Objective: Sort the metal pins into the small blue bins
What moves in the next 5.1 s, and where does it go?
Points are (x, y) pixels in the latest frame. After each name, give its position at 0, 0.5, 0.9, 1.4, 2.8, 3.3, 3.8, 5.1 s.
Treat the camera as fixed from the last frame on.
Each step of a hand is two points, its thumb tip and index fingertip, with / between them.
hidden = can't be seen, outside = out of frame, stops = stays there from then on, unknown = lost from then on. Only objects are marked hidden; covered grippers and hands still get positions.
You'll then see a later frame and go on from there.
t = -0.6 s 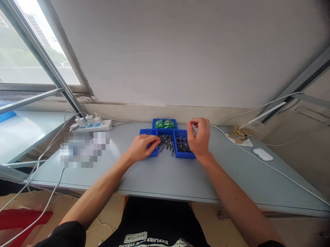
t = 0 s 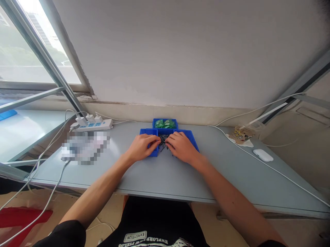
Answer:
right hand: (166, 143)/(166, 145) (169, 150)/(165, 153) (168, 150)/(164, 152) (166, 142)/(162, 144) (164, 142)/(161, 142) (163, 142)/(162, 142) (164, 142)/(162, 142) (164, 142)/(163, 144)

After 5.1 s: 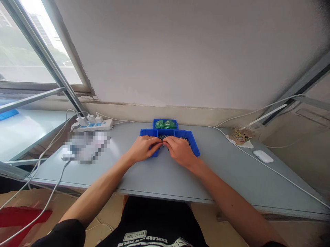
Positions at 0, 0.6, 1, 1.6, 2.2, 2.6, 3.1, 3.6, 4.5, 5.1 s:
right hand: (164, 142)/(163, 145) (165, 143)/(163, 146) (164, 143)/(164, 146) (164, 143)/(163, 145) (165, 142)/(165, 145) (167, 139)/(166, 143) (190, 125)/(188, 131) (168, 140)/(168, 144) (168, 152)/(164, 156) (168, 148)/(165, 150)

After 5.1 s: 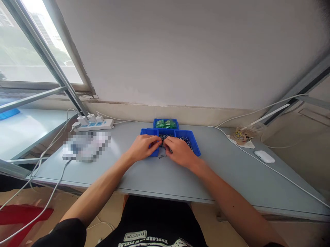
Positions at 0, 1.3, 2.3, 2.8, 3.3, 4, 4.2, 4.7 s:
right hand: (168, 147)/(166, 149) (165, 141)/(164, 145) (164, 142)/(164, 144) (161, 144)/(165, 144) (164, 141)/(166, 144) (163, 143)/(165, 144) stops

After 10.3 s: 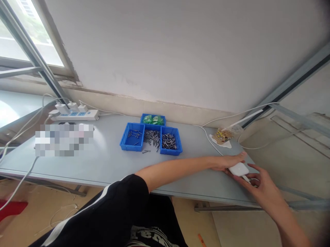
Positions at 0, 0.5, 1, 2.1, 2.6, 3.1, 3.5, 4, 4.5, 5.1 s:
white earbud case: (239, 169) (250, 162) (240, 159) stops
white charging cable: (250, 181) (236, 163) (234, 162) stops
left hand: (250, 154)/(249, 167) (223, 187)/(230, 176) (147, 150)/(146, 147) (142, 139)/(142, 137) (143, 141)/(144, 140) (141, 139)/(144, 139) (141, 137)/(145, 135) (140, 139)/(143, 140) stops
right hand: (234, 175)/(245, 165) (240, 162)/(249, 163) (234, 148)/(245, 151) (149, 135)/(147, 134) (147, 139)/(147, 142) (145, 140)/(143, 137) (148, 137)/(147, 137) (148, 139)/(146, 139) (146, 139)/(146, 139) (144, 141)/(145, 138)

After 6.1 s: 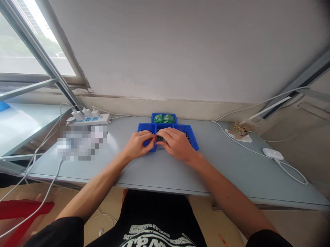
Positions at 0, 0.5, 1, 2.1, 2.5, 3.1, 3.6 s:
left hand: (155, 139)/(156, 141) (147, 130)/(149, 132) (144, 129)/(146, 127) (155, 139)/(159, 139) (155, 140)/(159, 141) (155, 140)/(158, 141) (154, 138)/(157, 139)
right hand: (157, 140)/(157, 138) (159, 139)/(159, 139) (169, 150)/(165, 151) (164, 137)/(163, 141) (161, 139)/(161, 143) (161, 139)/(158, 141) (159, 137)/(161, 139)

